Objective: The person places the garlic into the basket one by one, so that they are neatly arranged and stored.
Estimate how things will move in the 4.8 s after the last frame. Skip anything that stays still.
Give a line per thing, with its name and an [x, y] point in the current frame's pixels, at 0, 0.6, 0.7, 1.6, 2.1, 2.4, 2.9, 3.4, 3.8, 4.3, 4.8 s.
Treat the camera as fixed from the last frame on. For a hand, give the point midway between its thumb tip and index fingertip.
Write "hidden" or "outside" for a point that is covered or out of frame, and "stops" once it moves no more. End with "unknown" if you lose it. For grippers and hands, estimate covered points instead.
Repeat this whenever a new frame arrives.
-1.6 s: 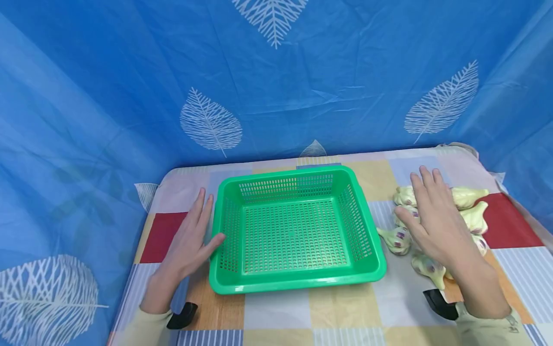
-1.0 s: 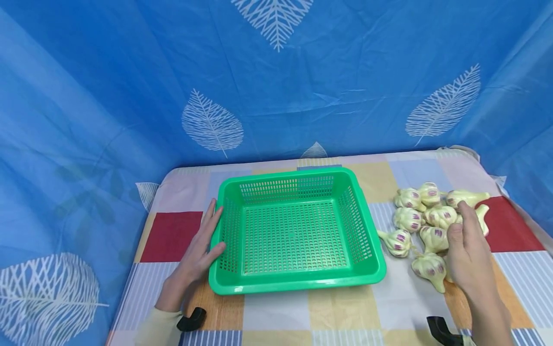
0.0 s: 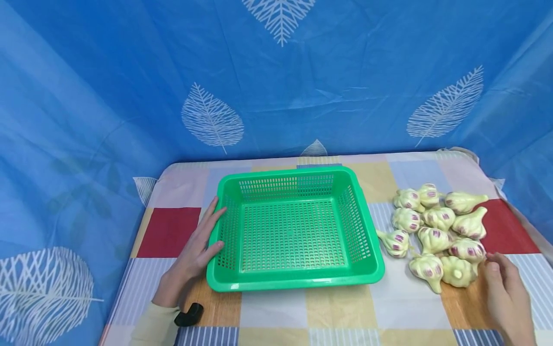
purple-streaked garlic bulb: [467, 250] [467, 250] [467, 250] [467, 250] [462, 246] [462, 245] [469, 243] [481, 218] [480, 198] [439, 184] [367, 177]
right hand: [497, 259] [480, 266] [481, 266] [477, 241] [462, 237] [463, 238] [468, 235] [483, 211] [476, 191] [434, 179] [364, 177]

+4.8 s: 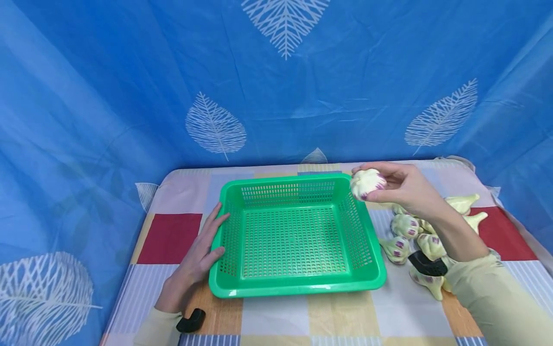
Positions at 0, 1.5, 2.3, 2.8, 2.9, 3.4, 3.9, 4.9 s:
purple-streaked garlic bulb: [368, 184] [260, 214] [248, 219] [249, 217] [249, 218] [251, 222] stops
right hand: [365, 184] [253, 217] [240, 221] [240, 218] [240, 217] [243, 204] [267, 198] [345, 194]

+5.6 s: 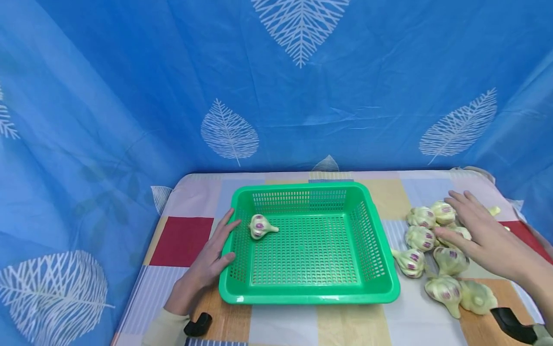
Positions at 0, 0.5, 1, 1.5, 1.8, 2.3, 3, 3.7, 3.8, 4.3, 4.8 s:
pale garlic bulb: [476, 297] [476, 297] [476, 297] [476, 297] [476, 297] [473, 293] [472, 293] [484, 264] [483, 259] [461, 247] [422, 236]
right hand: [445, 213] [517, 228] [523, 264] [505, 287] [498, 290] [469, 282] [469, 284] [489, 261] [488, 255] [464, 240] [425, 229]

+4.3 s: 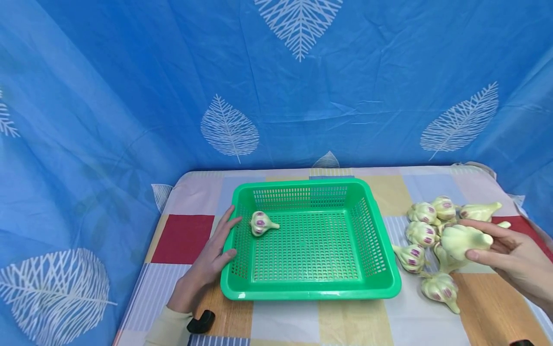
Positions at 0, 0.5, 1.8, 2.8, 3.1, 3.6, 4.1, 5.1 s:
pale garlic bulb: [463, 242] [424, 231] [296, 204] [284, 215] [283, 218] [287, 222] stops
right hand: [466, 236] [426, 224] [292, 202] [279, 215] [278, 216] [288, 223] [295, 208] [336, 229]

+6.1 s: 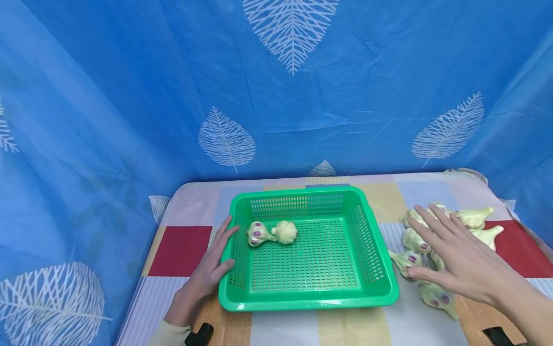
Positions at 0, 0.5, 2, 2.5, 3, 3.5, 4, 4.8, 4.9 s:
purple-streaked garlic bulb: [437, 296] [437, 296] [437, 296] [434, 286] [434, 287] [433, 280] [431, 252] [414, 206] [408, 202]
right hand: [412, 246] [455, 268] [455, 296] [440, 286] [441, 287] [441, 279] [445, 249] [425, 207] [420, 203]

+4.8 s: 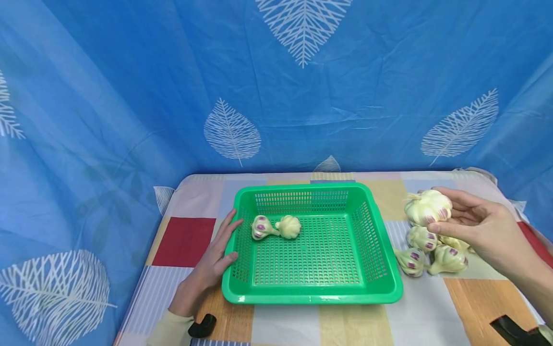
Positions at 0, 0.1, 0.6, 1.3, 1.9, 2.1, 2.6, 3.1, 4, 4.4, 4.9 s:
purple-streaked garlic bulb: [429, 208] [422, 204] [391, 189] [338, 185] [316, 202] [314, 208] [310, 219] [310, 221] stops
right hand: [434, 207] [428, 203] [397, 188] [340, 183] [318, 202] [314, 209] [311, 222] [312, 224] [315, 209] [323, 196] [375, 190]

